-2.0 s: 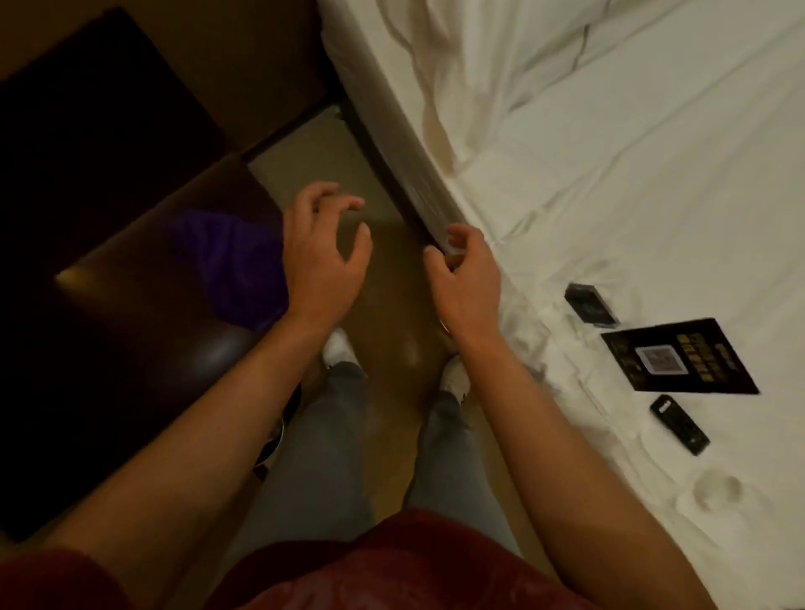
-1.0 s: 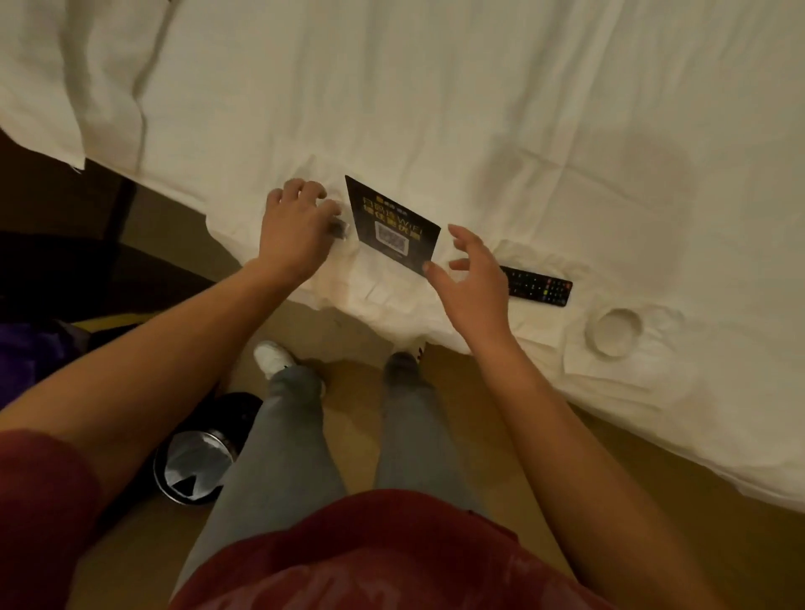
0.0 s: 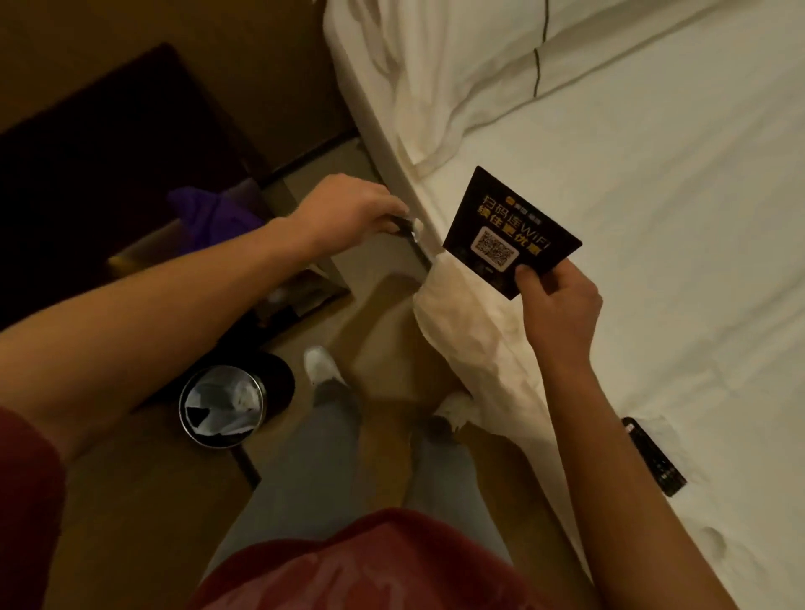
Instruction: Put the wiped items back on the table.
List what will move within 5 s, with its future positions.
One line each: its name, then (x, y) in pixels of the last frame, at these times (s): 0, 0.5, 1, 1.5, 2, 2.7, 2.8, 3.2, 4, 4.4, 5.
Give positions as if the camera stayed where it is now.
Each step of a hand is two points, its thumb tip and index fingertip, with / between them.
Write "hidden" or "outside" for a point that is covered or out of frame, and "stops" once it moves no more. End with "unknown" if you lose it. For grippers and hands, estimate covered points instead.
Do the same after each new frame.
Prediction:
small black acrylic sign: (402, 228) (183, 155) outside outside outside outside outside outside outside outside outside
black WiFi QR code sign: (506, 234) (254, 126) (86, 80) outside outside outside outside outside outside outside outside
left hand: (401, 226)/(411, 211) (149, 149)/(160, 131) outside outside outside outside outside outside outside outside (212, 139)/(177, 87)
right hand: (525, 268)/(521, 259) (290, 151)/(285, 141) (127, 85)/(106, 71) outside outside outside outside outside outside outside (242, 130)/(254, 70)

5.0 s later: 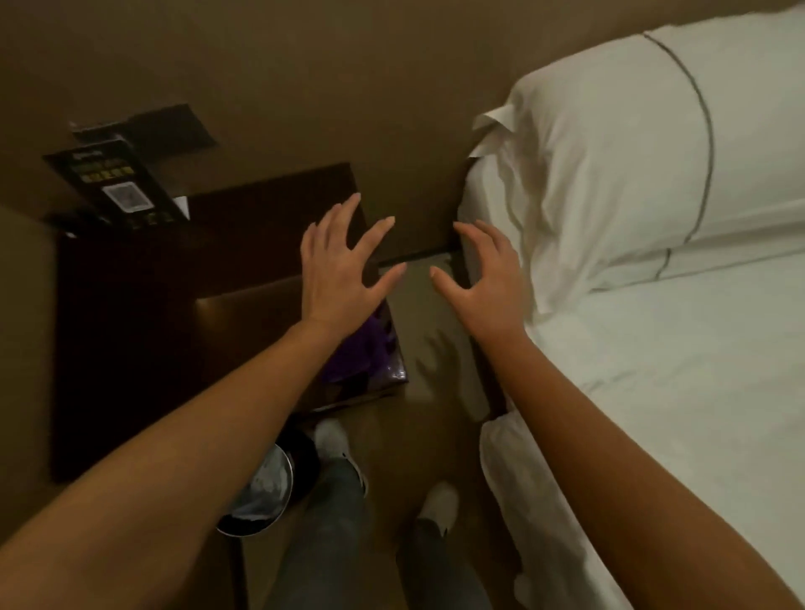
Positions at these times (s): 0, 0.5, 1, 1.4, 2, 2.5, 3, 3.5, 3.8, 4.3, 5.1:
black remote control: hidden outside outside outside outside outside outside (593, 403) (483, 311) (326, 216) (249, 197)
white round ashtray: hidden outside outside outside outside outside outside (664, 499) (568, 374) (426, 242) (324, 187)
left hand: (399, 265)/(387, 219) (602, 386)/(613, 343) outside/(779, 585) outside outside outside outside (595, 426)/(629, 396) (490, 330)/(516, 301) (335, 228)/(346, 195) (260, 207)/(261, 173)
right hand: (433, 268)/(458, 223) (656, 418)/(705, 393) outside outside outside outside outside (637, 501)/(712, 500) (538, 376)/(599, 357) (399, 254)/(435, 221) (307, 203)/(325, 164)

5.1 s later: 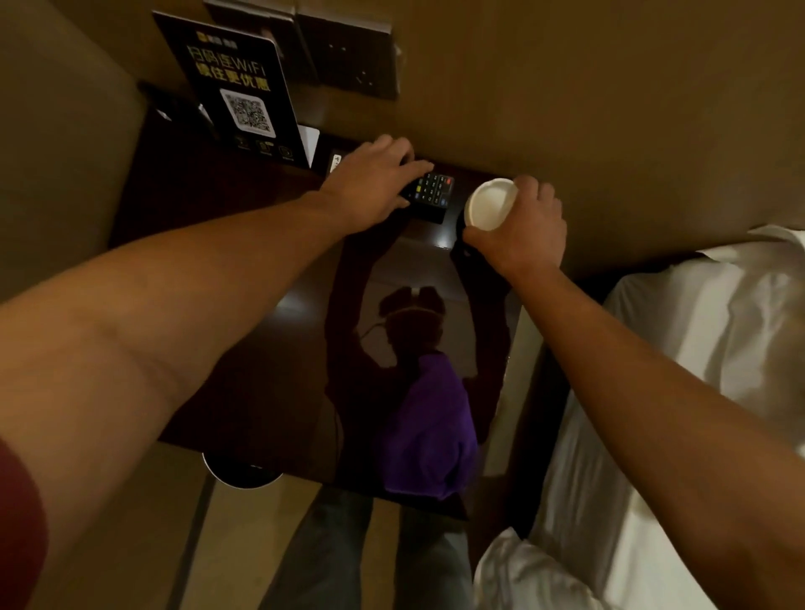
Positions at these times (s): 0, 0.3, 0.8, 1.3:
black remote control: (394, 180) (387, 175) (372, 173) (386, 176)
white round ashtray: (493, 208) (485, 196) stops
left hand: (401, 204)/(425, 157) (391, 191)/(414, 146) (381, 194)/(398, 150) (395, 201)/(417, 161)
right hand: (464, 231)/(515, 186) (454, 224)/(504, 175) (450, 221)/(500, 169) (449, 221)/(505, 167)

